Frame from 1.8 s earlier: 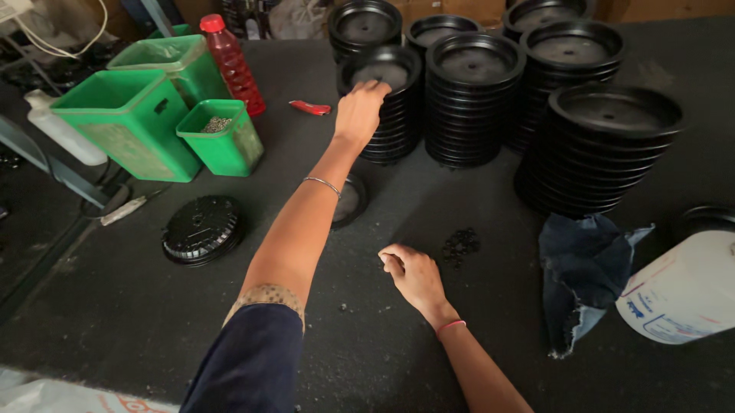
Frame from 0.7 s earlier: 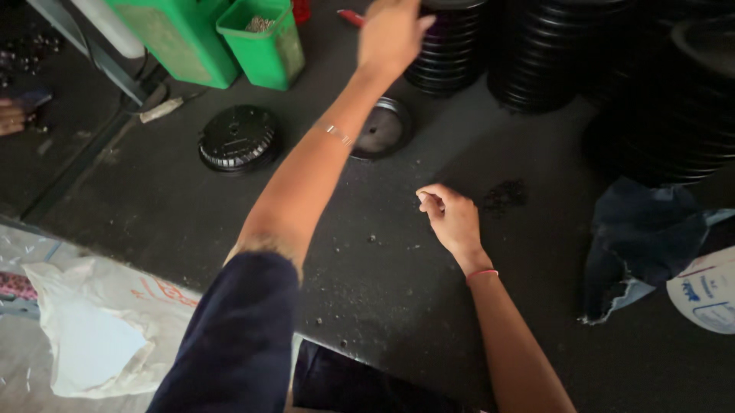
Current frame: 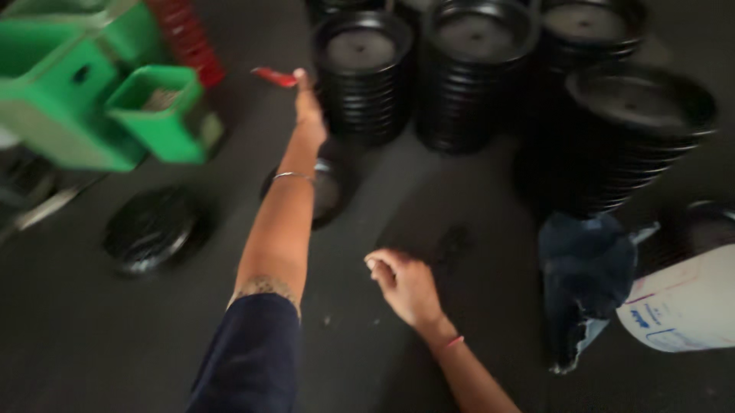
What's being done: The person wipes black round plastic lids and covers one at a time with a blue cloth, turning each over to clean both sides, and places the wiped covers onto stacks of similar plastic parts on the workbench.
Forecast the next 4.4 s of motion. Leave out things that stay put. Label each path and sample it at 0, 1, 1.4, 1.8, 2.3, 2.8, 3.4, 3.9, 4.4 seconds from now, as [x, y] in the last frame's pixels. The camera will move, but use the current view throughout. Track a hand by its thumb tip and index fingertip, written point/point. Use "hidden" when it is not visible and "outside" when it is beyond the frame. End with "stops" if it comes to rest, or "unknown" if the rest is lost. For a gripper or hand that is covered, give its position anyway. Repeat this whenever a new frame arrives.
black round plastic lid: [153, 227] [153, 227] [153, 227] [153, 227] [150, 236] [146, 279] [220, 310] [214, 312] [214, 312]
blue cloth: [586, 279] [586, 279] [586, 279] [586, 279] [586, 279] [586, 279] [586, 279] [586, 279] [588, 253]
left hand: [294, 44]/[327, 60] [318, 102]/[305, 94] [307, 236]/[297, 219] [133, 231]/[65, 255] [129, 248]/[122, 261] [133, 315]/[84, 294] [244, 346]/[228, 314] [373, 263]/[376, 249] [388, 271]/[388, 253]
right hand: [374, 261]/[369, 258] [374, 259]/[371, 256] [378, 256]/[377, 251] [381, 254]/[378, 251] [379, 254]/[377, 249] [385, 247]/[386, 244] [381, 257]/[378, 252] [456, 322]/[459, 307] [631, 280]/[626, 266]

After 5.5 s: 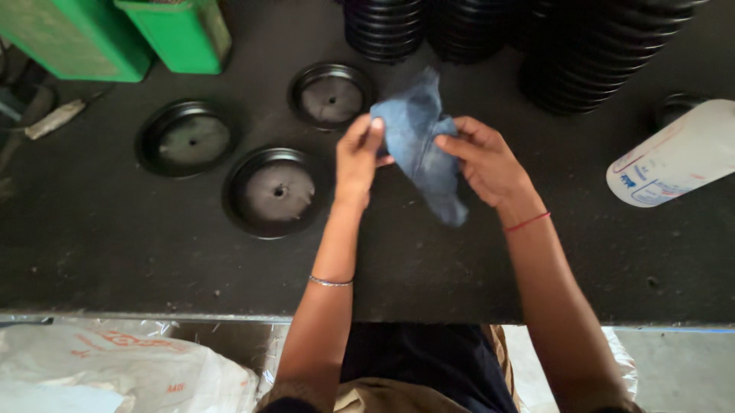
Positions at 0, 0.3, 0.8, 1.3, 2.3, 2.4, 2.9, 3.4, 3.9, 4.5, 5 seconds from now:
blue cloth: [418, 140] [423, 148] [412, 123] [455, 111] [414, 168] [420, 149] [378, 142] [402, 133] [486, 113] [524, 104] [521, 106]
left hand: [382, 120]/[388, 115] [388, 127]/[390, 125] [398, 129]/[403, 119] [385, 125]/[365, 101] [411, 124]/[414, 121] [404, 120]/[415, 121] [370, 117]/[403, 118] [373, 123]/[410, 122] [379, 109]/[386, 119] [348, 129]/[353, 121] [298, 126]/[304, 123]
right hand: [442, 139]/[438, 128] [440, 157]/[451, 146] [458, 134]/[437, 132] [460, 126]/[461, 122] [428, 158]/[430, 134] [447, 140]/[451, 112] [388, 163]/[381, 138] [412, 159]/[392, 133] [468, 118]/[467, 91] [491, 107]/[492, 82] [482, 112]/[483, 89]

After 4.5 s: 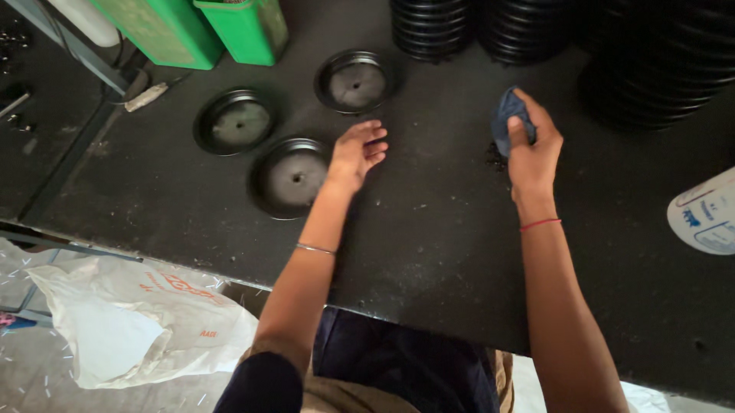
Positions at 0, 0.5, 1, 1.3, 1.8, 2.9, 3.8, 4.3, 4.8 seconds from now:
black round plastic lid: [355, 81] [355, 81] [361, 82] [388, 111] [405, 137] stops
blue cloth: [510, 122] [503, 126] [489, 132] [482, 129] hidden outside outside hidden hidden
white plastic bottle: [706, 213] [706, 213] [706, 213] [706, 213] [706, 213] outside outside outside outside
left hand: [370, 128]/[378, 121] [326, 121]/[333, 119] [343, 98]/[321, 100] [351, 125]/[339, 114] [351, 118]/[339, 111] [349, 120]/[339, 110] [344, 117]/[341, 113] [329, 111]/[334, 108] [357, 120]/[348, 112]
right hand: [510, 118]/[514, 92] [503, 123]/[508, 99] [510, 120]/[497, 106] [508, 123]/[489, 108] outside outside outside outside unknown

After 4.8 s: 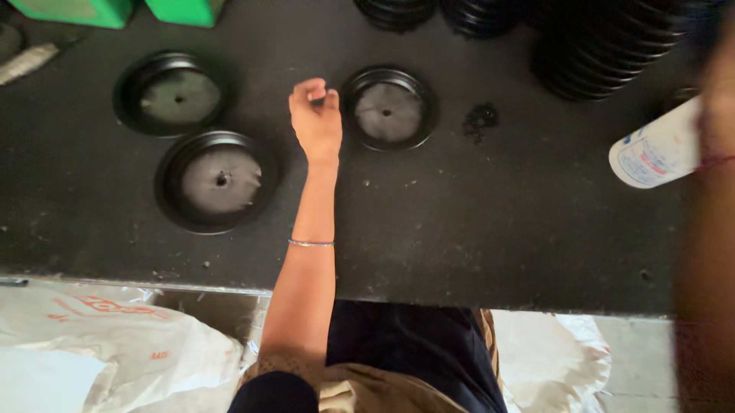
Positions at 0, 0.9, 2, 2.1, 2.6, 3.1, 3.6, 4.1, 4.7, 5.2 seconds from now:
black round plastic lid: [387, 109] [379, 108] [426, 121] [425, 123] [422, 121] [421, 119] [393, 132] [389, 136] [383, 142] [382, 145]
blue cloth: hidden [478, 99] [466, 93] [451, 117] [450, 104] [452, 95] [426, 81] [412, 70] [413, 71] [397, 79]
white plastic bottle: [687, 130] [676, 142] stops
left hand: [330, 93]/[320, 83] [344, 103]/[337, 80] [402, 116]/[431, 79] [403, 111]/[429, 75] [399, 108]/[422, 74] [399, 106]/[416, 77] [397, 119]/[392, 73] [391, 115]/[385, 82] [396, 123]/[378, 91] [395, 127]/[378, 97]

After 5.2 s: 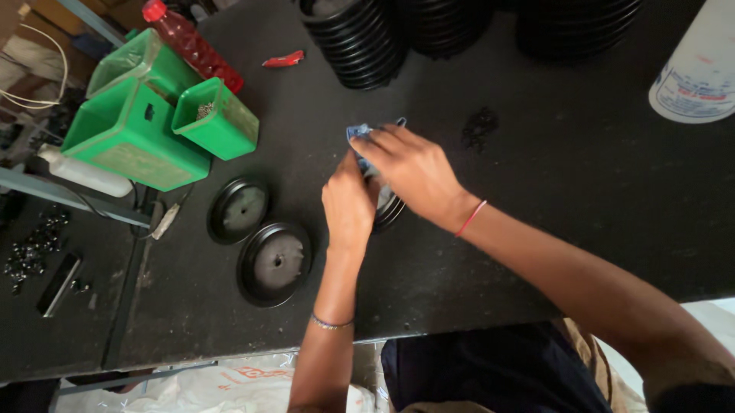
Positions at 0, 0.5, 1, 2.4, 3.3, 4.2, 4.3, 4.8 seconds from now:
black round plastic lid: [384, 193] [384, 185] [364, 172] [355, 156] [371, 167] [388, 166] stops
blue cloth: [362, 143] [385, 128] [409, 163] [550, 74] hidden [619, 97] stops
left hand: [385, 176]/[361, 159] [398, 184]/[363, 165] [357, 160]/[333, 151] [301, 175]/[326, 160] [311, 178]/[336, 163] [325, 172]/[352, 165] [328, 171]/[354, 170] [329, 168]/[354, 164]
right hand: [389, 170]/[373, 136] [399, 162]/[390, 131] [393, 161]/[399, 148] [550, 68]/[558, 58] [578, 87]/[581, 66] [504, 121]/[494, 116] [504, 122]/[497, 116] [516, 119]/[512, 111]

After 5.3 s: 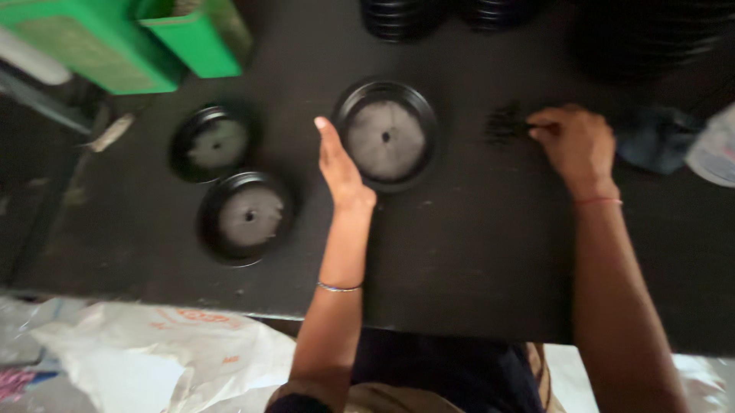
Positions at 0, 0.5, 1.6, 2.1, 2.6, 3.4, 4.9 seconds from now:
black round plastic lid: [385, 135] [380, 117] [385, 156] [381, 156] [380, 156] [385, 156] outside
small black plug: [527, 126] [529, 126] [432, 138] [388, 153] [387, 152] hidden hidden
left hand: [319, 122]/[331, 124] [346, 115]/[346, 105] [362, 134]/[341, 101] [361, 133]/[342, 98] [361, 133]/[341, 97] [360, 135]/[340, 99] outside
right hand: [531, 133]/[533, 121] [534, 133]/[536, 123] [444, 141]/[443, 129] [394, 155]/[391, 145] [393, 155]/[391, 146] [397, 158]/[391, 95] [564, 94]/[561, 85]

